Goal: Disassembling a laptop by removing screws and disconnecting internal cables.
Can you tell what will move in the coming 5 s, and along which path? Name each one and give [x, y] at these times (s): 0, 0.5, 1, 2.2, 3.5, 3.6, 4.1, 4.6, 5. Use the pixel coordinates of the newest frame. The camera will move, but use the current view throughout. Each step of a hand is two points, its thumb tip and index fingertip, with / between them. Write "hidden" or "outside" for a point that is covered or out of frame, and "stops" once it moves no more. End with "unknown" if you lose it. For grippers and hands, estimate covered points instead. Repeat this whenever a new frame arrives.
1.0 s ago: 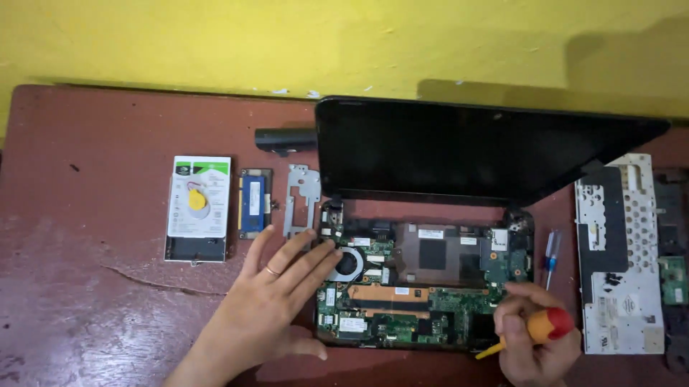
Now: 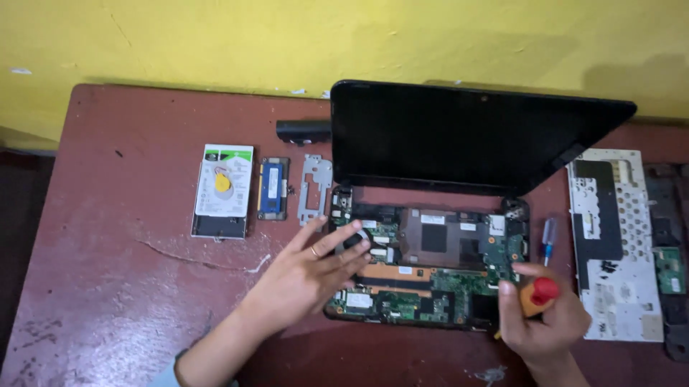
orange screwdriver with red cap and yellow shaft: [530, 301] hidden hidden [515, 323] [605, 339] [593, 349] [546, 340] [531, 342] [521, 346]
left hand: [351, 283]/[368, 269] [233, 299]/[239, 278] [255, 302]/[250, 307] [419, 270]/[423, 262] [436, 314]/[441, 239] [432, 328]/[445, 266] [427, 324]/[442, 262] [427, 324]/[443, 262] [475, 345]/[493, 294]

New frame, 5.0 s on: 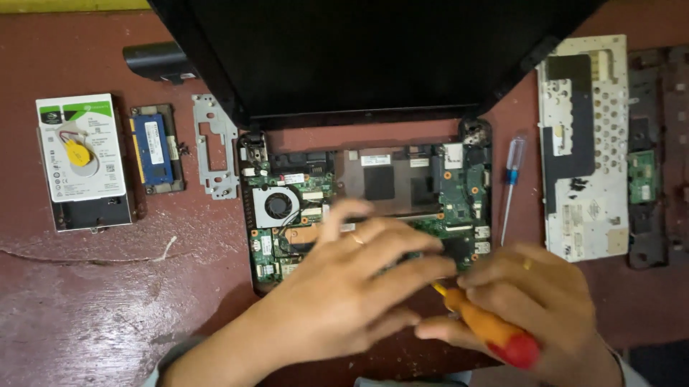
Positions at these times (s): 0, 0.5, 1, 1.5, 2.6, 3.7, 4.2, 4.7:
orange screwdriver with red cap and yellow shaft: [482, 320] [455, 308] [474, 318] [472, 318] [477, 304] hidden [453, 329] [573, 204]
left hand: [430, 323]/[447, 265] [449, 318]/[454, 315] [466, 341]/[478, 311] [462, 345]/[484, 300] [456, 352]/[518, 252] [450, 318]/[453, 340] [425, 338]/[460, 303] [329, 308]/[317, 213]
right hand: [420, 338]/[468, 311] outside/[459, 289] [448, 372]/[513, 359] [431, 363]/[518, 337] [489, 349]/[499, 303] [433, 333]/[455, 314] [456, 336]/[440, 320] [553, 190]/[578, 160]

